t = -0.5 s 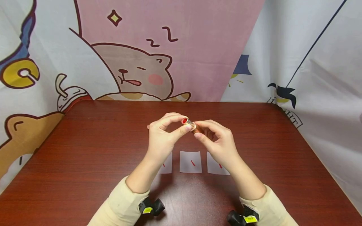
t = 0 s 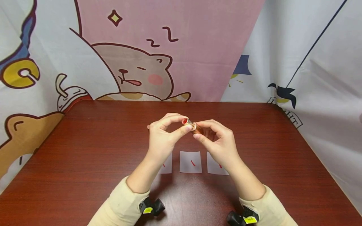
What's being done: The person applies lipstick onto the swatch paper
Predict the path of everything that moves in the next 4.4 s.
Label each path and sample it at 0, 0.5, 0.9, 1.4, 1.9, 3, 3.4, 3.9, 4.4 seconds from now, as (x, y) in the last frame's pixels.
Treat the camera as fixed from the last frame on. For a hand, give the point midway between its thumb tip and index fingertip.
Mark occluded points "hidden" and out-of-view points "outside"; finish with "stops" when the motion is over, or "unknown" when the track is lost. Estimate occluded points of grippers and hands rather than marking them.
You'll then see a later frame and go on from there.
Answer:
left hand: (193, 123) (194, 123) (193, 122) (193, 122) (187, 118) (159, 107) (155, 111) (154, 117) (152, 121)

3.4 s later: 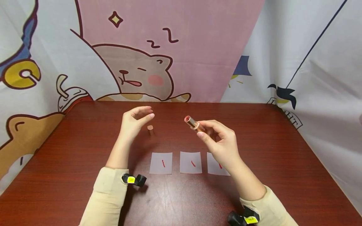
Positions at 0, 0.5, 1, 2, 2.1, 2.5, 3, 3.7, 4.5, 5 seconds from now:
rose-gold lipstick cap: (150, 130) (150, 130) (150, 130) (150, 130) (150, 130) (150, 131) (150, 131) (152, 125) (159, 118) (161, 113)
left hand: (156, 112) (154, 117) (152, 122) (154, 127) (154, 127) (155, 129) (154, 129) (156, 124) (161, 115) (162, 112)

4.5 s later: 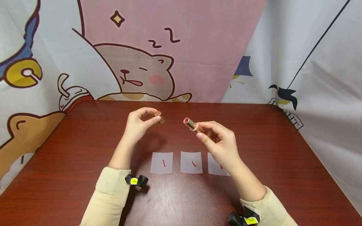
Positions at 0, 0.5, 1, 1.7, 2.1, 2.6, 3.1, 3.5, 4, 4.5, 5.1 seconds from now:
rose-gold lipstick cap: (160, 117) (162, 112) (164, 111) (167, 112) (173, 115) (176, 117) (180, 119) (182, 119) (184, 120) (185, 122) (189, 124)
left hand: (162, 115) (164, 111) (164, 109) (166, 109) (171, 113) (175, 115) (178, 116) (180, 117) (182, 119) (184, 120) (187, 122)

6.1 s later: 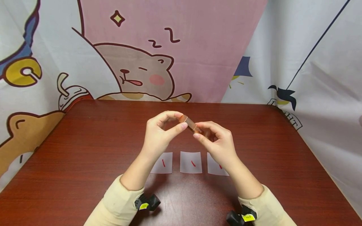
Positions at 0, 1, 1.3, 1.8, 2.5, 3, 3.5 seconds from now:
red lipstick in rose-gold tube: (197, 131) (195, 130) (194, 130) (192, 134) (192, 138) (192, 141) (192, 143)
rose-gold lipstick cap: (189, 122) (190, 121) (190, 123) (191, 127) (191, 132) (192, 135) (192, 137)
left hand: (188, 120) (192, 119) (193, 121) (196, 125) (196, 130) (197, 134) (197, 136)
right hand: (200, 131) (197, 130) (197, 132) (196, 136) (195, 141) (195, 144) (195, 145)

